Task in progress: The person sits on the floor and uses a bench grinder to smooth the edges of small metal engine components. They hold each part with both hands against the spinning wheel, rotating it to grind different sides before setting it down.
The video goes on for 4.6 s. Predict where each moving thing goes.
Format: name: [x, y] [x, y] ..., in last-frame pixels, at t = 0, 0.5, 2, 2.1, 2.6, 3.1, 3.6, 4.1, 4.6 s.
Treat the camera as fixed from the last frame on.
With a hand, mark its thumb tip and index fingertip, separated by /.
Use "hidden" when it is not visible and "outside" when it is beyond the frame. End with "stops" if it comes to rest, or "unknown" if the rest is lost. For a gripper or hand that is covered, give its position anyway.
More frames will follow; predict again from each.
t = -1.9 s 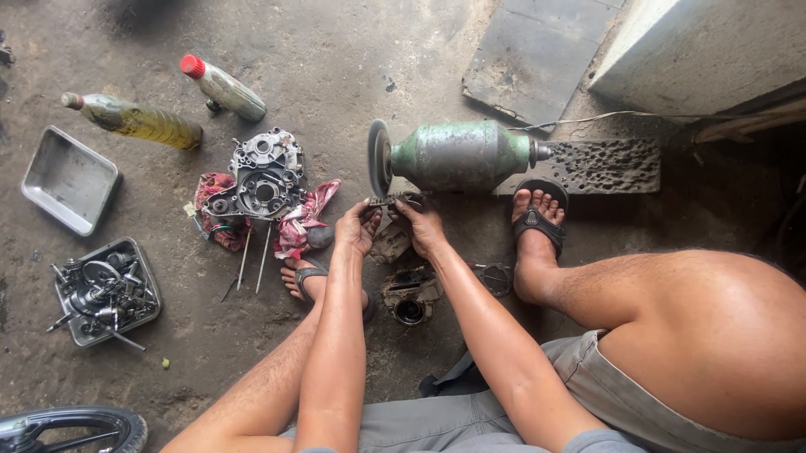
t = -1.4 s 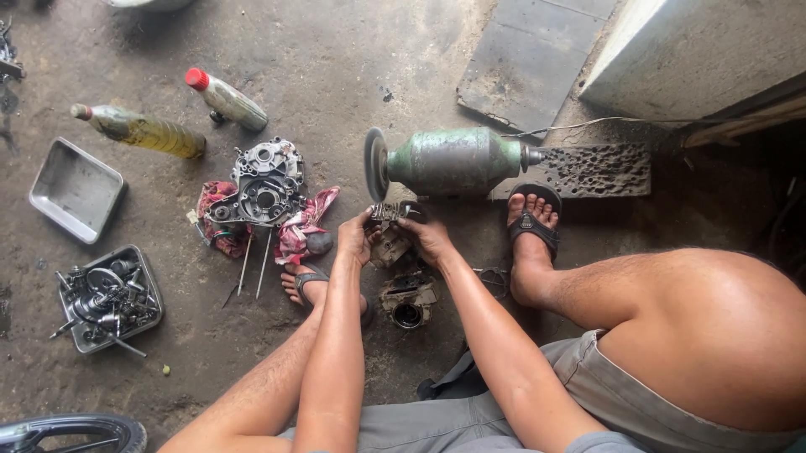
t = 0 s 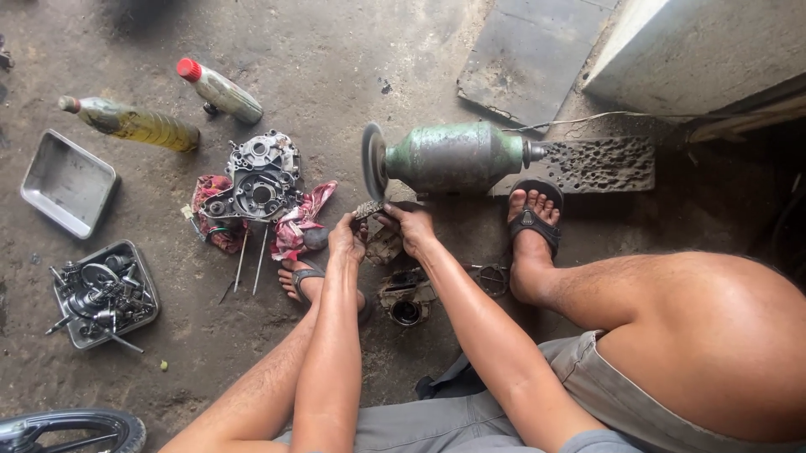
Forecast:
small finned metal cover plate: [369, 210] [366, 217] [390, 217] [390, 218] [393, 217] [384, 210] [371, 230] [384, 220] [376, 214]
left hand: [355, 214]/[356, 218] [347, 220]/[352, 216] [373, 217]/[373, 213] [375, 215]/[377, 212] [378, 212]/[382, 208] [366, 209]/[369, 205] [358, 225]/[358, 218] [371, 224]/[373, 217] [368, 211]/[365, 210]
right hand: [380, 207]/[389, 204] [375, 221]/[378, 214] [394, 223]/[402, 211] [396, 219]/[403, 211] [398, 217]/[407, 217] [389, 212]/[393, 210] [387, 221]/[389, 214] [385, 224]/[392, 207] [382, 213]/[400, 201]

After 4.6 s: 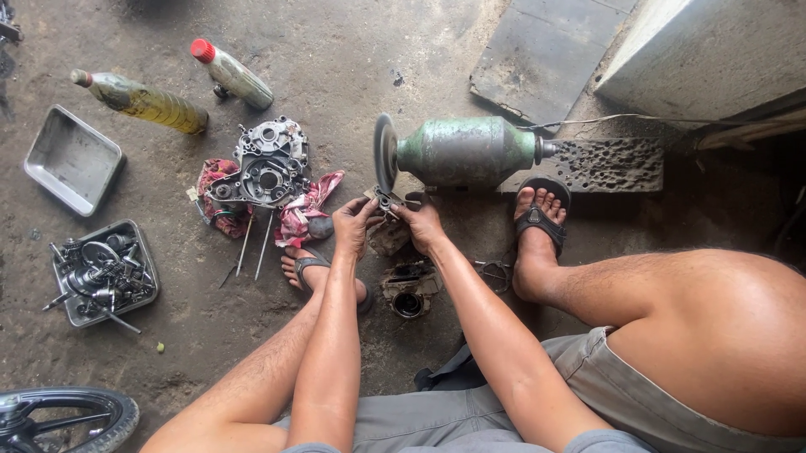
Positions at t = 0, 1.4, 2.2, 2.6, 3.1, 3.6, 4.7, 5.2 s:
small finned metal cover plate: [384, 203] [396, 216] [388, 203] [397, 205] [387, 212] [393, 205] stops
left hand: [377, 199]/[373, 198] [387, 209]/[385, 204] [388, 203]/[382, 196] [398, 218]/[391, 206] [385, 217]/[383, 212] [381, 213]/[385, 201] [396, 207]/[395, 201] [393, 213]/[390, 206]
right hand: [391, 202]/[408, 192] [392, 219]/[397, 206] [391, 201]/[391, 199] [396, 210]/[398, 207] [386, 207]/[390, 205] [391, 206]/[401, 200] [394, 198]/[405, 203] [400, 206]/[406, 210]

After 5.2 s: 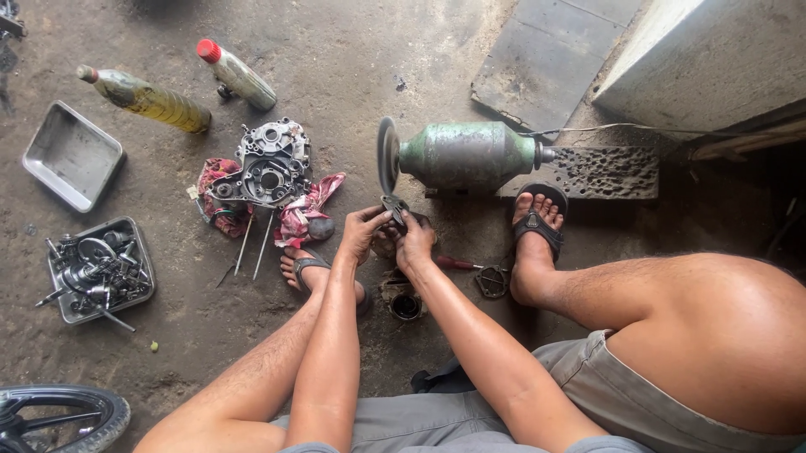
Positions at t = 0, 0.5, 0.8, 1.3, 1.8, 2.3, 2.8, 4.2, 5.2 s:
small finned metal cover plate: [395, 210] [394, 209] [392, 210] [392, 211] [390, 212] [391, 215] [392, 209] [452, 227] [477, 238]
small round metal cap: hidden hidden hidden hidden hidden hidden hidden [429, 239] [408, 202]
left hand: [395, 214]/[392, 207] [392, 208]/[383, 203] [393, 216]/[382, 208] [381, 209]/[389, 210] [376, 204]/[386, 206] [386, 223]/[388, 213] [394, 225]/[392, 212] [375, 215]/[368, 211] [387, 207]/[385, 206]
right hand: [402, 208]/[407, 211] [401, 209]/[399, 208] [401, 213]/[401, 210] [383, 211]/[391, 204] [385, 204]/[395, 202] [390, 221]/[397, 211] [405, 204]/[404, 208] [463, 204]/[469, 207] [405, 204]/[408, 197]

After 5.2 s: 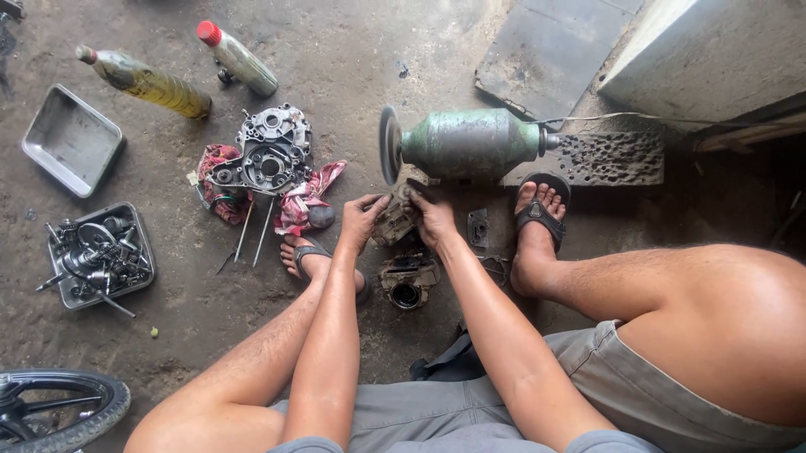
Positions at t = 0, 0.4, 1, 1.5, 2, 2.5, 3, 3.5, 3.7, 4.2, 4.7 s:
small round metal cap: [411, 190] [393, 195] [393, 190] [393, 195] [393, 192] [389, 196] [393, 191] stops
right hand: [408, 191]/[411, 184] [398, 192]/[399, 193] stops

